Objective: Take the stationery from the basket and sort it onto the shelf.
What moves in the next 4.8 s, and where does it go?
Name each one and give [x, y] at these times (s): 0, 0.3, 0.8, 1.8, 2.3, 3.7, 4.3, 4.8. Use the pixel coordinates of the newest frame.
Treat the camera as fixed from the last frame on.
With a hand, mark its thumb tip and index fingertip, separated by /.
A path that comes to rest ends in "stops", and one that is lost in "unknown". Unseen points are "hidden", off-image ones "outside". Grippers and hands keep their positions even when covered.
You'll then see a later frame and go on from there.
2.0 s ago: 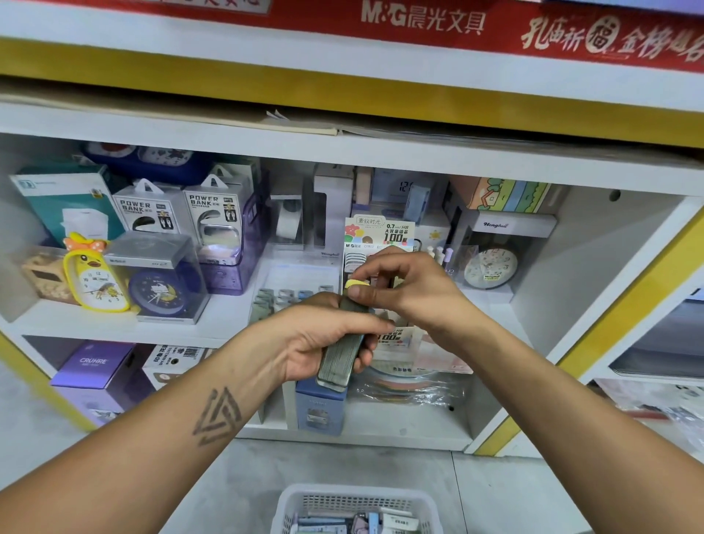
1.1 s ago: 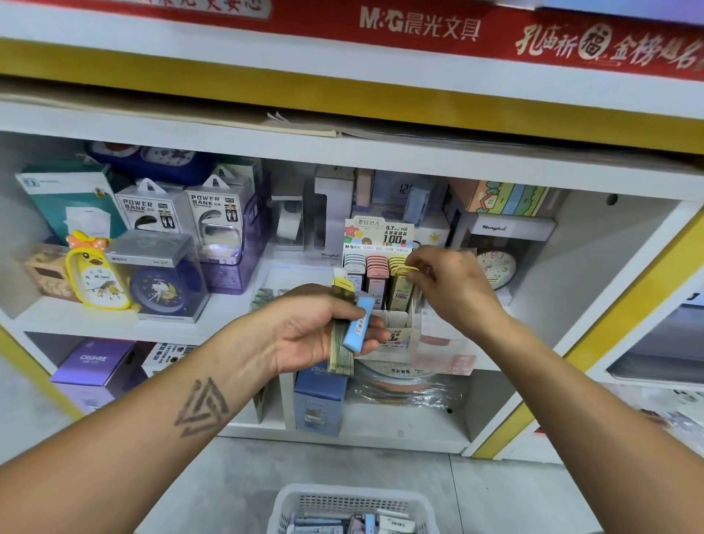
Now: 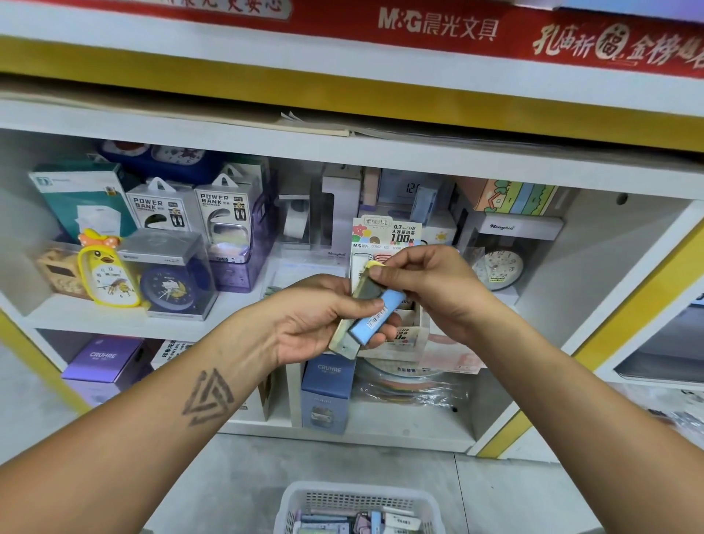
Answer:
yellow-capped pencil lead case: [356, 313] [395, 289] [411, 284] hidden hidden [412, 288] stops
blue eraser: [376, 316] [371, 314] [355, 307] [347, 290] [323, 264] [303, 311] stops
white eraser: hidden [352, 279] [333, 275] [258, 249] [239, 273] [284, 281] [291, 276] [289, 282]
left hand: [383, 315]/[390, 316] [371, 314]/[381, 314] [357, 307]/[357, 300] [277, 280]/[287, 279] [241, 281]/[246, 283] [270, 278]/[264, 269] [249, 329]/[275, 284] [246, 348]/[283, 293]
right hand: [375, 273]/[385, 277] [414, 256]/[417, 242] [427, 262]/[422, 257] [359, 271]/[359, 267] [343, 256]/[341, 251] [272, 297]/[266, 265] [306, 264]/[311, 261] [294, 269]/[295, 269]

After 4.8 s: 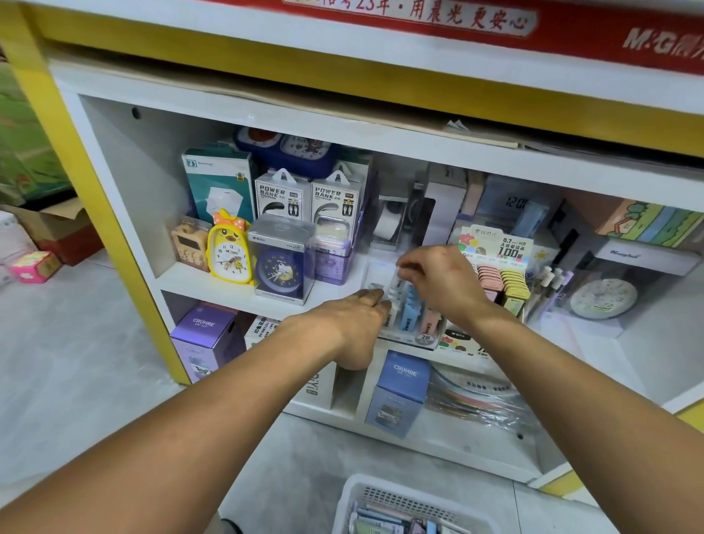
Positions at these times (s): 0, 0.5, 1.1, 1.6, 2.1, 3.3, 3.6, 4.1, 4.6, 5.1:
white eraser: [395, 282] [395, 289] [395, 296] [396, 303] hidden hidden hidden hidden hidden hidden
bunch of pens, erasers and lead cases: hidden hidden hidden outside outside outside outside outside outside [480, 495]
white-capped pencil lead case: hidden hidden hidden hidden hidden hidden hidden outside outside [518, 503]
left hand: [356, 338]/[390, 291] [360, 336]/[387, 295] [358, 337]/[385, 298] [397, 392]/[406, 383] outside outside outside outside outside [489, 515]/[475, 477]
right hand: [401, 270]/[401, 270] [399, 277]/[401, 276] [399, 281]/[394, 282] [450, 393]/[434, 397] outside outside outside outside outside [512, 506]/[514, 482]

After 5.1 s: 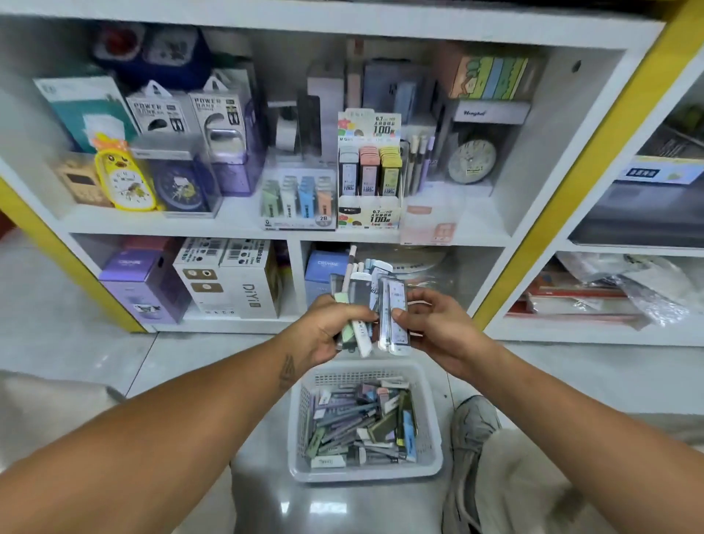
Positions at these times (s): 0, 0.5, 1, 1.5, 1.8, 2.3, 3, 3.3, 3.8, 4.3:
bunch of pens, erasers and lead cases: [361, 308] [359, 246] [327, 182] [289, 164] [289, 162] [289, 162] [283, 156] [282, 158] [288, 160] [289, 163]
white-capped pencil lead case: [397, 314] [398, 257] [403, 177] [362, 162] [350, 171] [347, 167] [341, 161] hidden hidden hidden
white-capped pencil lead case: hidden hidden [359, 194] [313, 171] [317, 169] [317, 170] [369, 154] [351, 167] [346, 166] [341, 165]
white-capped pencil lead case: hidden hidden hidden hidden hidden hidden [310, 164] [311, 166] [317, 165] [368, 164]
white-capped pencil lead case: [361, 295] [357, 228] [324, 164] [278, 145] [283, 143] [285, 147] [274, 141] [275, 141] [282, 142] [286, 147]
left hand: [378, 327]/[372, 311] [386, 256]/[374, 241] [358, 199]/[346, 195] [315, 170]/[298, 166] [316, 170]/[303, 163] [317, 175]/[306, 165] [311, 168]/[293, 160] [312, 171]/[294, 162] [315, 176]/[309, 164] [316, 180]/[307, 179]
right hand: [392, 316]/[395, 303] [389, 251]/[397, 240] [396, 174]/[396, 162] [377, 150]/[362, 140] [359, 159]/[354, 148] [318, 184]/[331, 177] [373, 142]/[376, 124] [359, 156]/[354, 140] [320, 176]/[327, 165] [380, 153]/[372, 137]

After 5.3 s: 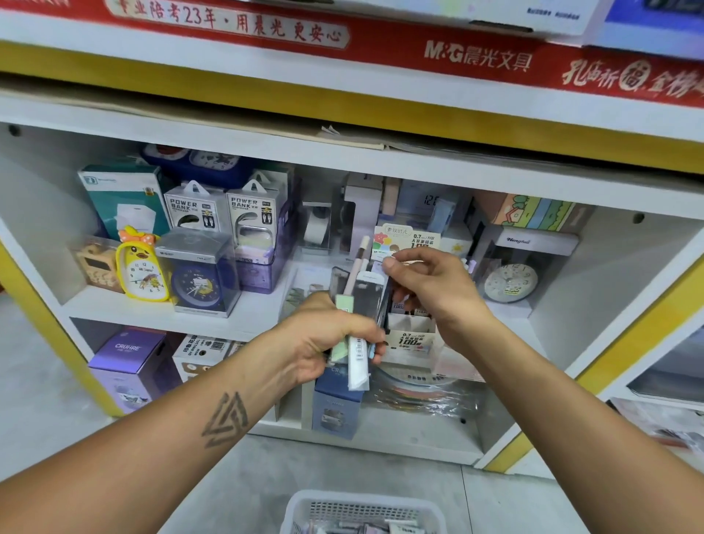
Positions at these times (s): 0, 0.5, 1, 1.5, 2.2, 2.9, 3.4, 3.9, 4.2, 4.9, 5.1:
bunch of pens, erasers and lead cases: [357, 319] [355, 311] [338, 311] [356, 312] [325, 308] [343, 307] [368, 306] [407, 312] [408, 317] [424, 321] [423, 323]
white-capped pencil lead case: [386, 286] [423, 281] [380, 310] hidden hidden hidden hidden hidden hidden hidden hidden
white-capped pencil lead case: [367, 297] [360, 297] [343, 292] [383, 302] [397, 296] [383, 297] stops
blue pen: hidden hidden hidden hidden [343, 302] [363, 307] [459, 274] [484, 283] stops
blue pen: hidden hidden hidden hidden hidden hidden hidden [425, 299] [429, 303] [482, 289] [498, 284]
pink pen: hidden hidden hidden hidden hidden [335, 263] [360, 261] [402, 268] [405, 276] [421, 279] [421, 281]
left hand: [380, 348]/[373, 331] [373, 343]/[370, 330] [357, 340]/[353, 323] [389, 339]/[385, 326] [347, 317]/[344, 313] [364, 324]/[360, 315] [391, 321]/[391, 322] [428, 329]/[430, 329] [432, 335]/[437, 331] [451, 336]/[452, 337] [447, 340]/[449, 340]
right hand: [387, 264]/[392, 262] [444, 255]/[443, 247] [388, 284]/[386, 283] [378, 289]/[388, 283] [413, 285]/[405, 282] [393, 273]/[389, 260] [493, 241]/[501, 235] [508, 270]/[509, 270] [499, 268]/[492, 273] [520, 253]/[520, 248] [519, 263]/[524, 255]

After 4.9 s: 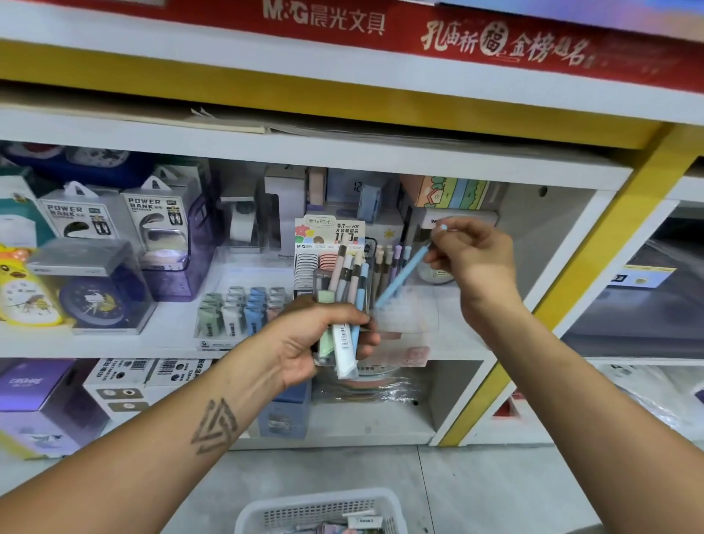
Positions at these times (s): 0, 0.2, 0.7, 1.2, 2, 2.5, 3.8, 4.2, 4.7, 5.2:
bunch of pens, erasers and lead cases: [343, 315] [343, 317] [346, 317] [350, 317] [344, 315] [346, 318] [326, 319] [328, 320] [339, 330] [325, 323]
blue pen: [404, 274] [420, 268] [413, 270] hidden hidden hidden hidden hidden hidden hidden
blue pen: [360, 303] [361, 303] [363, 304] [368, 303] [410, 279] [405, 283] hidden hidden hidden hidden
pale pink pen: hidden hidden hidden hidden [360, 288] [364, 289] [383, 281] [378, 284] hidden hidden
pink pen: [337, 271] [338, 273] [342, 273] [346, 273] [341, 272] [345, 273] [325, 275] [334, 276] [367, 282] [384, 281]
left hand: [369, 328]/[373, 328] [368, 331]/[369, 332] [371, 332]/[367, 331] [377, 333]/[375, 333] [370, 326]/[371, 325] [370, 330]/[372, 332] [353, 332]/[352, 328] [358, 334]/[360, 333] [365, 350]/[368, 345] [350, 330]/[350, 331]
right hand: [437, 235]/[436, 229] [438, 245]/[442, 236] [429, 252]/[430, 251] [389, 254]/[389, 257] [424, 258]/[425, 254] [415, 263]/[414, 263] [396, 258]/[399, 257] [379, 250]/[377, 246] [401, 241]/[394, 248] [395, 257]/[400, 251]

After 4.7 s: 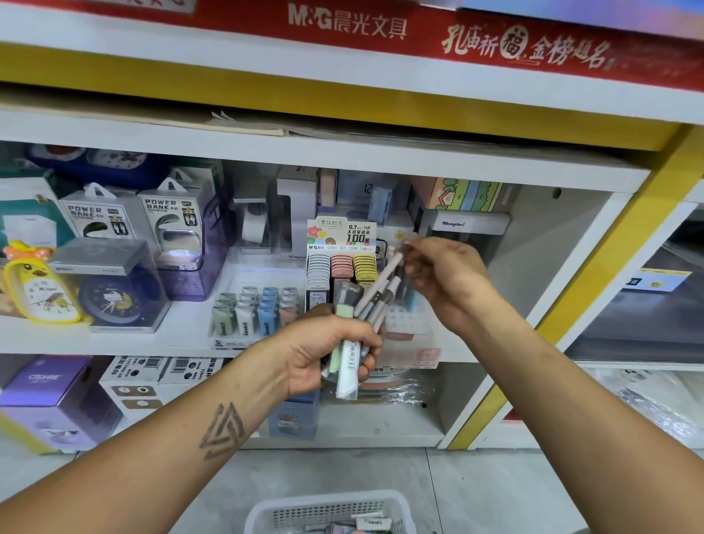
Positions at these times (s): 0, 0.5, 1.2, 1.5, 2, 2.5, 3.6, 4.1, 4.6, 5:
bunch of pens, erasers and lead cases: [352, 330] [338, 324] [342, 324] [346, 325] [337, 325] [340, 327] [354, 331] [352, 339] stops
pink pen: [380, 283] [397, 283] [389, 285] hidden hidden hidden hidden hidden hidden hidden
pale pink pen: hidden [357, 298] [366, 298] [374, 306] [405, 284] [392, 296] hidden [394, 290] stops
blue pen: hidden hidden hidden hidden [354, 312] [357, 312] [375, 322] [438, 289] [426, 290] [419, 292]
left hand: [378, 350]/[381, 346] [362, 331]/[363, 332] [370, 332]/[373, 331] [375, 328]/[381, 330] [359, 326]/[364, 325] [361, 327]/[363, 327] [381, 335]/[386, 340] [390, 330]/[388, 332] [389, 332]/[387, 334] [392, 336]/[388, 337]
right hand: [414, 242]/[407, 249] [407, 258]/[412, 253] [394, 262]/[393, 265] [384, 274]/[383, 272] [418, 256]/[425, 253] [397, 276]/[401, 277] [388, 287]/[391, 291] [454, 256]/[459, 246] [436, 270]/[444, 266] [434, 276]/[429, 270]

